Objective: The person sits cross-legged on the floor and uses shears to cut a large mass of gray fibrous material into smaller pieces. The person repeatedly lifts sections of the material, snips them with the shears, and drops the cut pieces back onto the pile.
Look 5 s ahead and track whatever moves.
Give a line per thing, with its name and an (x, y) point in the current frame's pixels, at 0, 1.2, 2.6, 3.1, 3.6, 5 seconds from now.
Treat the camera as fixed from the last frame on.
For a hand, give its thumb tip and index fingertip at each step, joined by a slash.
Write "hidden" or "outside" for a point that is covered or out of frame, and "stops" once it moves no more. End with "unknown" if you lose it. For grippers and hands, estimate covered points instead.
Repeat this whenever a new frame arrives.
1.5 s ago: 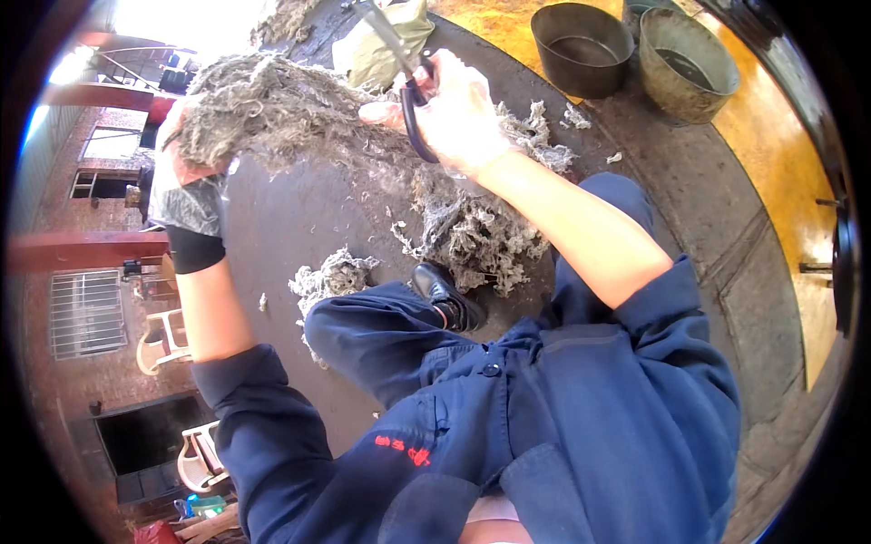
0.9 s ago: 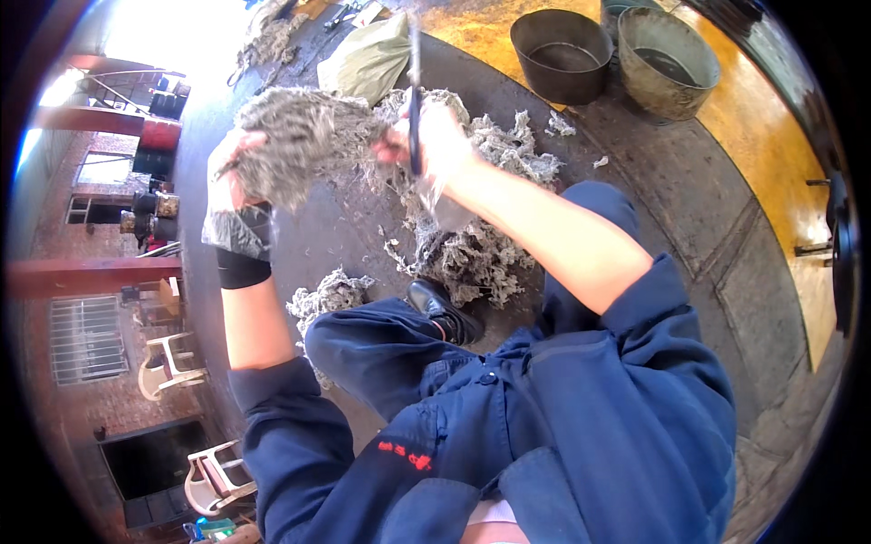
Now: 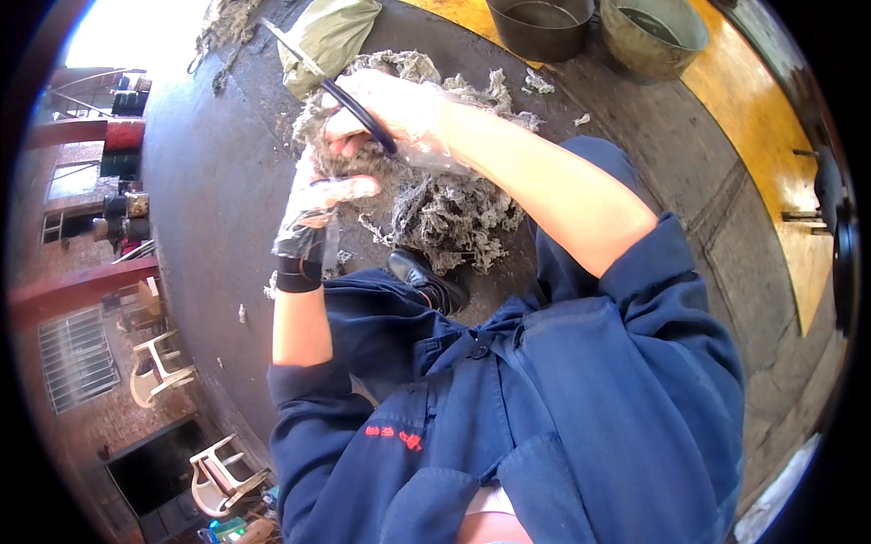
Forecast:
black-handled metal shears: (333, 90) (346, 110) (419, 96) (380, 247) (364, 219) (397, 160)
clump of gray fibers: (333, 136) (286, 168) (273, 215) (253, 226) (283, 232) (360, 241)
left hand: (367, 185)/(353, 121) (255, 166)/(274, 144) (254, 211)/(265, 200) (225, 233)/(236, 202) (253, 239)/(265, 207) (375, 241)/(372, 219)
right hand: (324, 129)/(329, 130) (345, 134)/(358, 131) (398, 120)/(425, 121) (356, 229)/(376, 281) (344, 193)/(358, 243) (387, 137)/(398, 177)

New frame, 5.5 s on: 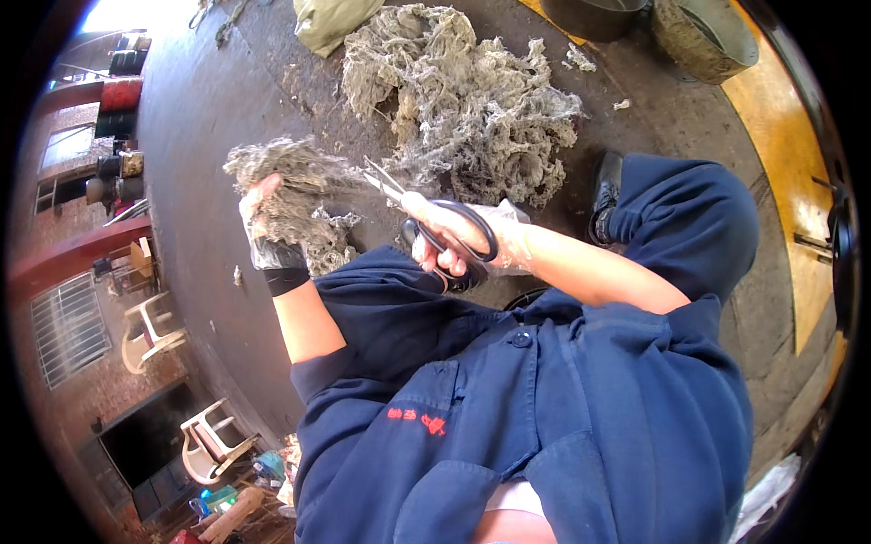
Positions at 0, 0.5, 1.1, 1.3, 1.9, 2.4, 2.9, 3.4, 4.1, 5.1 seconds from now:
black-handled metal shears: (433, 222) (423, 228) (404, 226) (410, 193) (434, 187) (479, 136) (484, 205) (419, 238) (335, 223) (559, 39)
clump of gray fibers: (286, 188) (261, 209) (278, 217) (290, 223) (378, 206) (356, 161) (276, 188) (207, 253) (251, 266) (244, 269)
left hand: (258, 187)/(274, 167) (226, 221)/(252, 178) (246, 228)/(264, 189) (270, 221)/(285, 182) (394, 209)/(388, 189) (340, 209)/(355, 192) (266, 205)/(270, 192) (181, 265)/(193, 240) (224, 278)/(234, 245) (236, 278)/(234, 268)
right hand: (411, 195)/(428, 256) (403, 205)/(412, 265) (398, 189)/(382, 266) (403, 154)/(394, 225) (417, 172)/(445, 213) (473, 105)/(476, 156) (474, 221)/(509, 208) (401, 227)/(424, 275) (323, 188)/(341, 252) (529, 53)/(584, 53)

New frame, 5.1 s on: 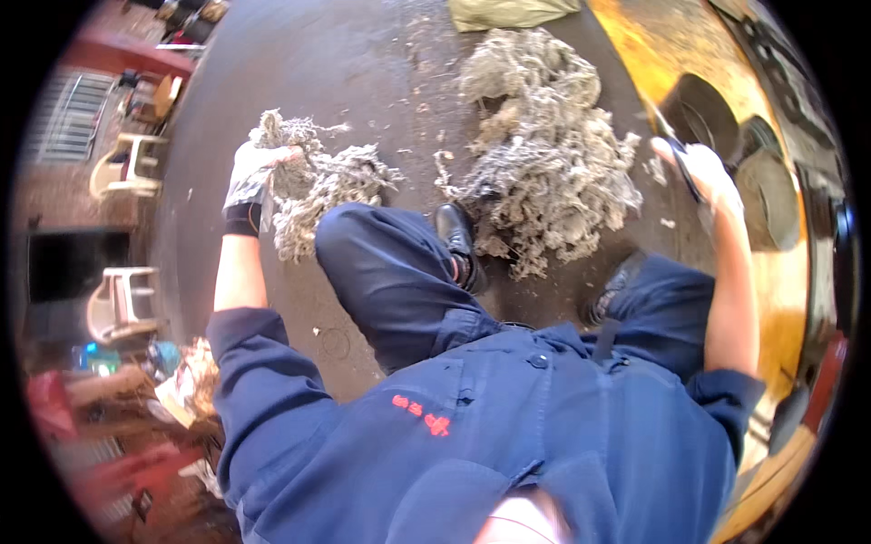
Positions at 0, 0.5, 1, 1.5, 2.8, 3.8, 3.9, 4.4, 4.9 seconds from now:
black-handled metal shears: (676, 150) (713, 132) (739, 174) (746, 185) (721, 168) (669, 93) (676, 91) (650, 62) (625, 60)
large mass of gray fibers: (544, 152) (544, 152) (570, 143) (567, 154) (676, 151) (661, 205) (658, 201) (639, 199) (585, 184)
clump of gray fibers: (286, 150) (353, 173) stops
left hand: (284, 148)/(286, 140) (344, 123)/(330, 112) (566, 205)/(574, 178) (515, 163)/(518, 163) (565, 202)/(583, 166) unknown
right hand: (656, 145)/(683, 170) (714, 98)/(698, 121) (741, 136)/(737, 155) (751, 140)/(751, 157) (717, 150)/(708, 157) (657, 104)/(662, 118) (647, 101)/(663, 113) (604, 79)/(636, 73) (610, 75)/(622, 70)

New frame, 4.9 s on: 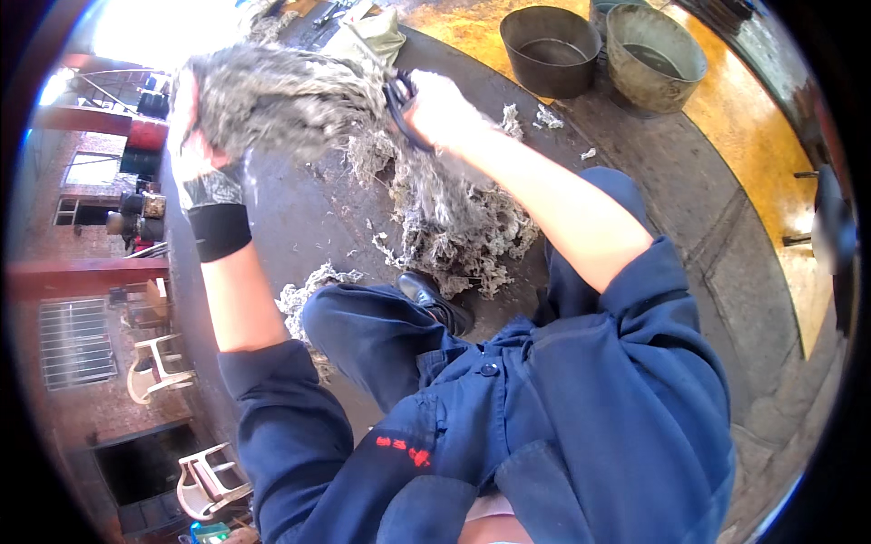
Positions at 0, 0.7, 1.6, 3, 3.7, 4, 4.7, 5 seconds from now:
black-handled metal shears: (392, 90) (348, 115) (362, 197) (396, 275) (373, 235) (396, 244) (418, 193) (455, 237)
large mass of gray fibers: (442, 204) (432, 173) stops
clump of gray fibers: (272, 101) (341, 152) (294, 195) (286, 258) (296, 244) (334, 241) (300, 218) (294, 215)
left hand: (187, 79)/(213, 62) (369, 170)/(354, 133) (278, 203)/(288, 194) (247, 248)/(259, 229) (278, 242)/(297, 226) (328, 253)/(332, 246) (295, 240)/(300, 241) (278, 212)/(281, 194)
right hand: (389, 113)/(398, 98) (336, 143)/(345, 142) (366, 195)/(371, 195) (373, 269)/(399, 303) (357, 215)/(369, 252) (367, 226)/(391, 259) (405, 172)/(413, 210) (441, 247)/(484, 243)

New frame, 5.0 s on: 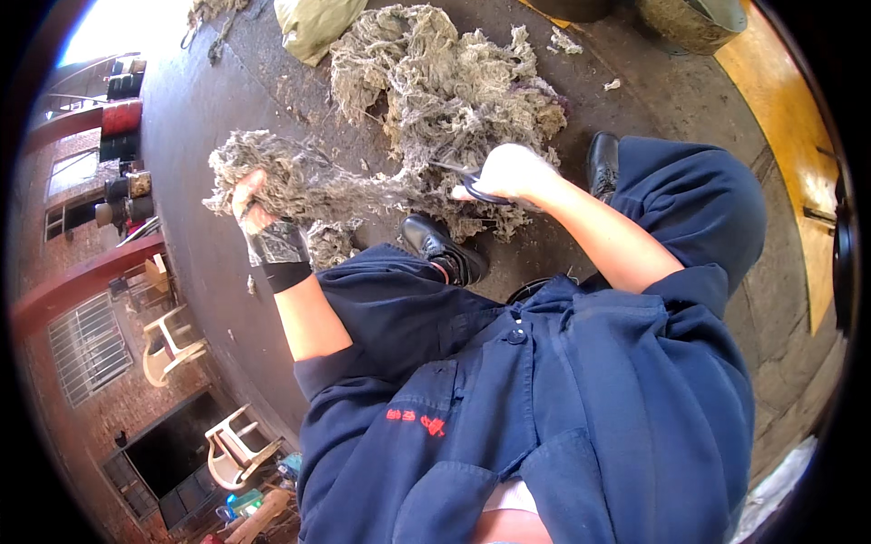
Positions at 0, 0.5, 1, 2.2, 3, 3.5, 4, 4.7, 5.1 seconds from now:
black-handled metal shears: (471, 181) (427, 233) (395, 212) (413, 106) (430, 137) (452, 131) outside (463, 49) (509, 83)
clump of gray fibers: (272, 177) (263, 192) (270, 198) (372, 133) (410, 140) (431, 136) (485, 166) (222, 204) (304, 262)
left hand: (252, 177)/(254, 153) (225, 193)/(237, 172) (269, 195)/(250, 180) (372, 160)/(375, 135) (398, 168)/(380, 119) (415, 144)/(410, 126) (464, 168)/(467, 142) (201, 200)/(195, 191) (242, 316)/(234, 310)
right hand: (456, 195)/(505, 187) (419, 201)/(421, 272) (377, 178)/(380, 245) (376, 83)/(411, 140) (397, 104)/(438, 169) (424, 77)/(443, 161) outside/(485, 1) (421, 48)/(453, 76) (521, 91)/(524, 64)

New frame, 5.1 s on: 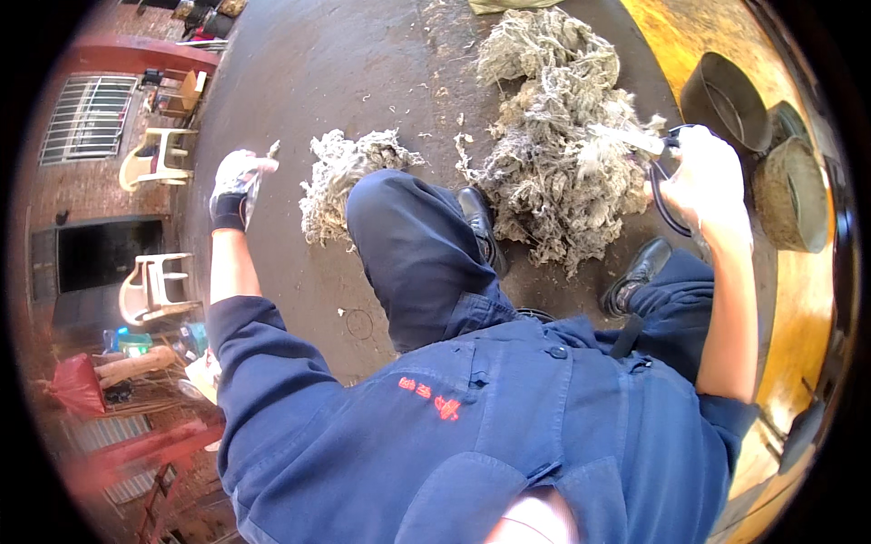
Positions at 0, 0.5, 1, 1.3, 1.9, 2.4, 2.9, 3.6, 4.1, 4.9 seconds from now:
black-handled metal shears: (664, 156) (707, 133) (765, 176) (763, 169) (692, 115) (633, 82) (760, 108) (677, 73) (665, 71) (788, 136)
clump of gray fibers: hidden hidden hidden (579, 165) (592, 84) (581, 64) (698, 64) (565, 47) (576, 49) (716, 84)
left hand: (268, 169)/(262, 160) (533, 132)/(537, 128) (587, 199)/(596, 191) (582, 178)/(585, 175) (559, 65)/(560, 42) (541, 23)/(558, 25) (537, 58)/(509, 30) (529, 73)/(526, 20) (517, 56)/(531, 7) (504, 54)/(481, 31)
right hand: (669, 168)/(683, 154) (693, 99)/(674, 112) (779, 140)/(766, 137) (775, 127)/(765, 134) (668, 95)/(671, 119) (603, 84)/(608, 93) (729, 100)/(728, 93) (634, 55)/(637, 68) (630, 69)/(626, 63) (751, 134)/(760, 106)

